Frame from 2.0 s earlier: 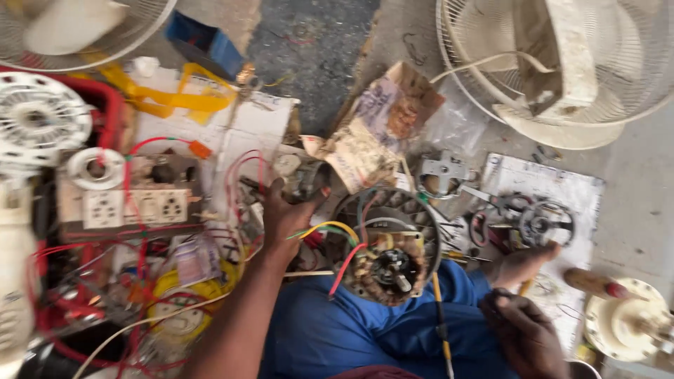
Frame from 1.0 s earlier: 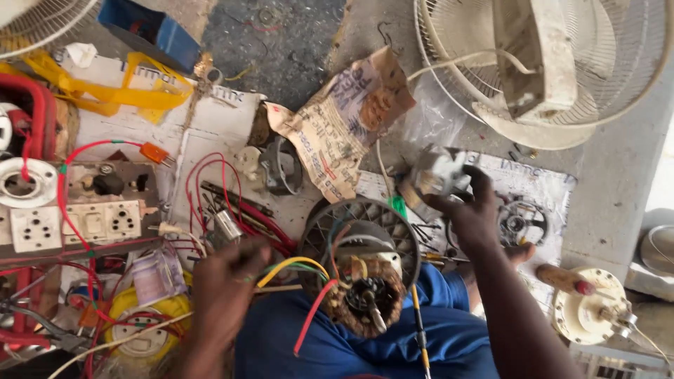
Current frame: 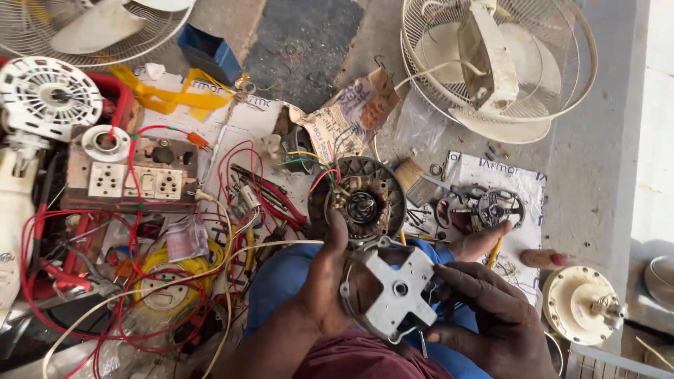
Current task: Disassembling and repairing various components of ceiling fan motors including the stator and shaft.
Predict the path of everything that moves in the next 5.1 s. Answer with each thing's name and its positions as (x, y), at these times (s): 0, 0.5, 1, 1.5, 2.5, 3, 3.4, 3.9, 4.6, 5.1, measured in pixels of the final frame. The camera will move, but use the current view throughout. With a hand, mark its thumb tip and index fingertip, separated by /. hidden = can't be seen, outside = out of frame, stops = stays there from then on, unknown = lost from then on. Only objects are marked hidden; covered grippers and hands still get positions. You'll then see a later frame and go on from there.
cross-shaped silver motor end bracket: (392, 288) (389, 308) (423, 221) (449, 191) (363, 188) (364, 203) (372, 199) (379, 201) (379, 199) (372, 207)
fan motor stator with shaft and coloured wires: (361, 204) (361, 204) (361, 204) (363, 212) (359, 228) (359, 223) (360, 211) stops
left hand: (335, 213)/(416, 247) (349, 203)/(408, 260) (330, 188)/(317, 166) (354, 180)/(364, 166) (341, 172)/(344, 165) (326, 191)/(337, 171) (335, 204)/(340, 180) (345, 205)/(346, 181) (348, 193)/(352, 183) (339, 200)/(346, 186)
right hand: (432, 339)/(440, 271) (429, 335)/(419, 276) (455, 255)/(466, 211) (474, 226)/(484, 189) (399, 207)/(394, 175) (391, 225)/(393, 185) (403, 225)/(403, 183) (404, 223)/(406, 181) (372, 243)/(374, 152) (372, 245)/(361, 165)

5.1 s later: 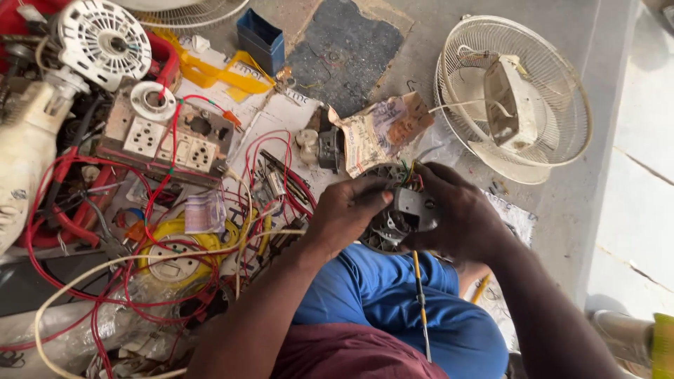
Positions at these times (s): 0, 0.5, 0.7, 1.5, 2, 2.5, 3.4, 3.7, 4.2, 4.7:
cross-shaped silver motor end bracket: (413, 208) (409, 201) (408, 198) (397, 187) (399, 193) (404, 194) (422, 195) stops
fan motor stator with shaft and coloured wires: (398, 221) (398, 221) (398, 221) (398, 221) (398, 221) (398, 221) (398, 221) (398, 221) (418, 211) (420, 212)
left hand: (389, 194)/(393, 183) (385, 178)/(396, 181) (392, 181)/(398, 181) (395, 177)/(389, 192) (399, 180)/(395, 184) (403, 180)/(401, 185) (426, 149)/(391, 179) (432, 148)/(391, 188) (427, 149)/(379, 186) (448, 157)/(388, 184)
right hand: (409, 245)/(416, 166) (412, 243)/(403, 172) (406, 241)/(408, 171) (404, 229)/(393, 170) (400, 231)/(396, 162) (401, 232)/(398, 161) (449, 151)/(406, 178) (445, 147)/(412, 169) (439, 147)/(419, 170) (437, 159)/(418, 174)

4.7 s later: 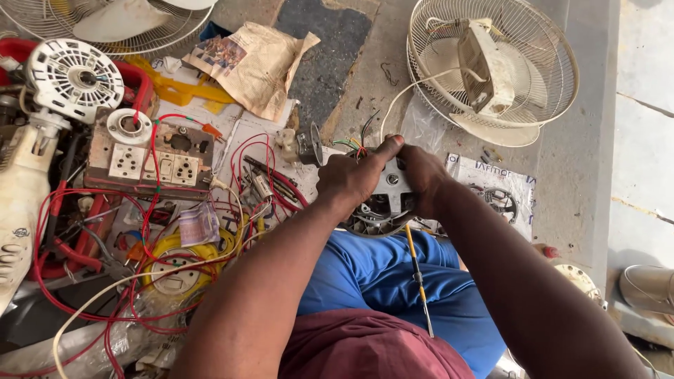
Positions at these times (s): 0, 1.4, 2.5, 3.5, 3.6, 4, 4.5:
cross-shaped silver motor end bracket: (392, 182) (381, 204) (398, 163) (393, 151) (387, 153) (387, 147) (386, 147)
fan motor stator with shaft and coloured wires: (383, 201) (379, 217) (386, 186) (382, 171) (378, 172) stops
left hand: (399, 142)/(356, 180) (396, 147)/(347, 179) (373, 140)/(364, 197) (363, 131)/(368, 157) (361, 133)/(370, 160) (363, 125)/(369, 164) (368, 131)/(375, 150)
right hand: (394, 146)/(381, 164) (393, 152)/(378, 166) (407, 137)/(385, 143) (399, 130)/(381, 137) (404, 124)/(390, 133) (381, 155)/(385, 127) (373, 164)/(383, 132)

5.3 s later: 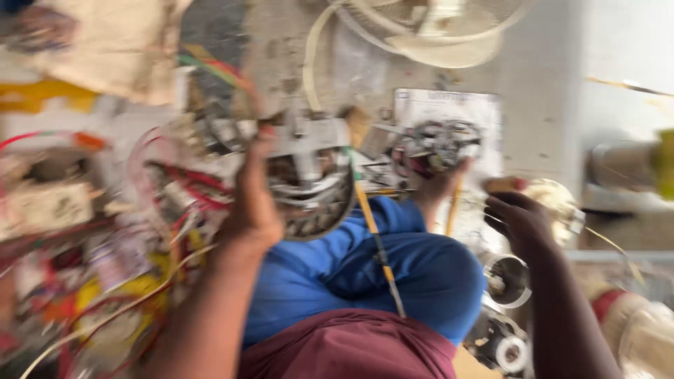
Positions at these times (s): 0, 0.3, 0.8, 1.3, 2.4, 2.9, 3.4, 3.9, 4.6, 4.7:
cross-shaped silver motor end bracket: (305, 142) (339, 153) (324, 134) (331, 134) (319, 153) (335, 147) (333, 154) (332, 153) (322, 144) (309, 132)
fan motor stator with shaft and coloured wires: (303, 179) (319, 169) (301, 149) (311, 148) (304, 179) (320, 172) (322, 179) (321, 179) (316, 174) (309, 166)
red-handled pliers: (195, 184) (195, 184) (195, 184) (195, 184) (382, 319) (483, 235) (422, 170) (414, 188) (431, 182) (437, 183)
left hand: (263, 138)/(296, 128) (312, 152)/(312, 160) (295, 148)/(297, 159) (308, 154)/(288, 160) (299, 139)/(306, 152) (312, 136)/(318, 136) (314, 137)/(322, 149) (313, 136)/(321, 147) (301, 125)/(316, 141) (290, 112)/(312, 133)
right hand: (492, 197)/(489, 192) (459, 229)/(451, 211) (251, 245)/(236, 238) (239, 212)/(249, 197) (464, 313)/(449, 293) (481, 236)/(469, 223) (431, 204)/(414, 164) (432, 219)/(416, 199) (437, 209)/(423, 180) (446, 211)/(429, 179)

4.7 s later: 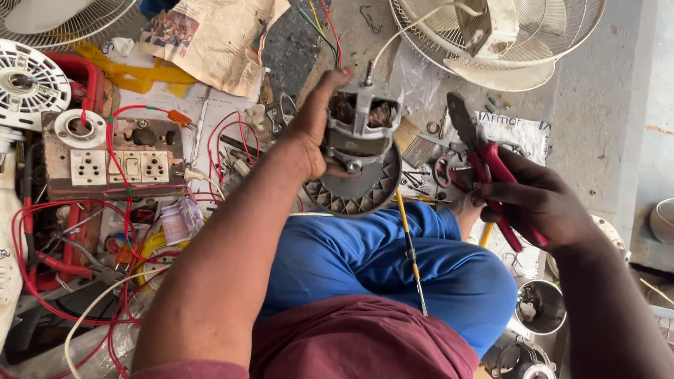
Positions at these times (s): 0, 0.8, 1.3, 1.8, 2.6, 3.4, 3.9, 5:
cross-shaped silver motor end bracket: (363, 103) (375, 104) (375, 104) (375, 98) (379, 92) (380, 94) (384, 101) (380, 126)
fan motor stator with shaft and coloured wires: (359, 135) (369, 134) (366, 134) (366, 129) (370, 123) (371, 125) (379, 129) (369, 155)
red-handled pliers: (484, 156) (460, 133) (448, 131) (455, 126) (475, 91) (439, 150) (430, 130) (443, 150)
left hand: (349, 79)/(365, 107) (361, 72)/(364, 93) (361, 70)/(368, 94) (362, 68)/(370, 94) (366, 66)/(366, 91) (368, 67)/(363, 94) (372, 69)/(360, 99) (365, 108)/(368, 115)
right hand: (490, 192)/(475, 161) (494, 145)/(467, 123) (480, 144)/(459, 129) (465, 131)/(449, 112) (484, 128)/(458, 123) (444, 177)/(447, 148) (457, 150)/(444, 127) (452, 188)/(463, 138)

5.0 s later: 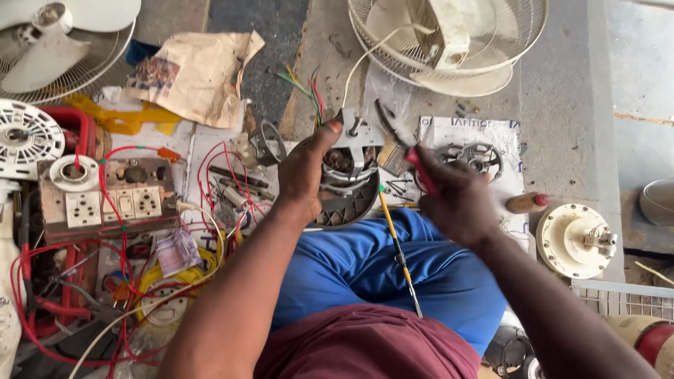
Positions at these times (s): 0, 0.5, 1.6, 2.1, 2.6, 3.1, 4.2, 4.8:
cross-shaped silver motor end bracket: (353, 139) (358, 127) (348, 136) (349, 126) (353, 122) (344, 94) (363, 103) (362, 103)
fan motor stator with shaft and coloured wires: (347, 166) (349, 155) (338, 157) (340, 150) (345, 148) (341, 124) (356, 130) (356, 130)
red-handled pliers: (412, 154) (410, 146) (401, 88) (419, 143) (423, 143) (446, 240) (402, 156) (426, 123)
left hand: (335, 124)/(342, 131) (339, 107)/(341, 133) (329, 123)/(332, 142) (329, 118)/(332, 138) (329, 108)/(333, 125) (322, 67)/(348, 100) (351, 80)/(355, 108) (350, 82)/(348, 111)
right hand: (429, 189)/(431, 142) (421, 194)/(420, 143) (422, 136)/(406, 86) (417, 179)/(416, 125) (428, 201)/(432, 146) (459, 275)/(448, 244) (415, 195)/(412, 151) (438, 167)/(443, 121)

